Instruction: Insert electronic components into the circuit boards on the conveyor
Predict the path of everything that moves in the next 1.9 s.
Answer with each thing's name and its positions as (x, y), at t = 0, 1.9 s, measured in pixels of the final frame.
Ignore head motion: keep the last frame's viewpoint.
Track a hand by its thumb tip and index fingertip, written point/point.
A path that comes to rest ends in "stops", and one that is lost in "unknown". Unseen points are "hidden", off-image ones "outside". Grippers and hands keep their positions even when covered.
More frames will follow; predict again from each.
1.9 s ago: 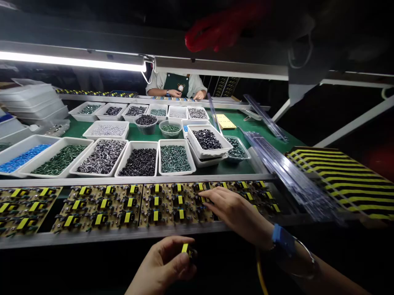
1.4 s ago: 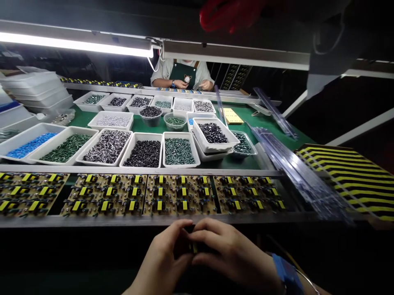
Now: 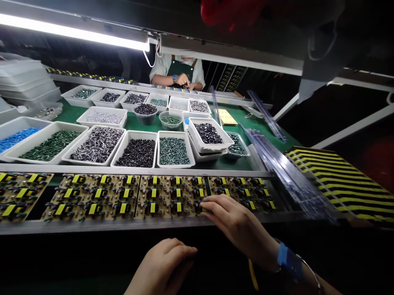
left hand: (186, 261)/(198, 255) (167, 269)/(204, 284)
right hand: (208, 212)/(201, 206) (267, 270)/(257, 264)

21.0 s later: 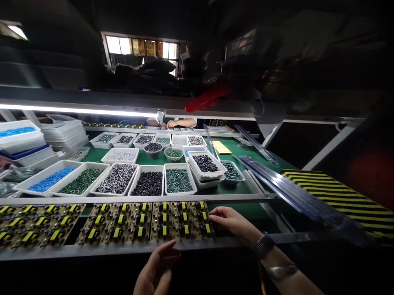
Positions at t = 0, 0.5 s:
circuit board panel with yellow transformers: (182, 220) (195, 219)
right hand: (208, 216)/(208, 218) (219, 215)/(219, 215)

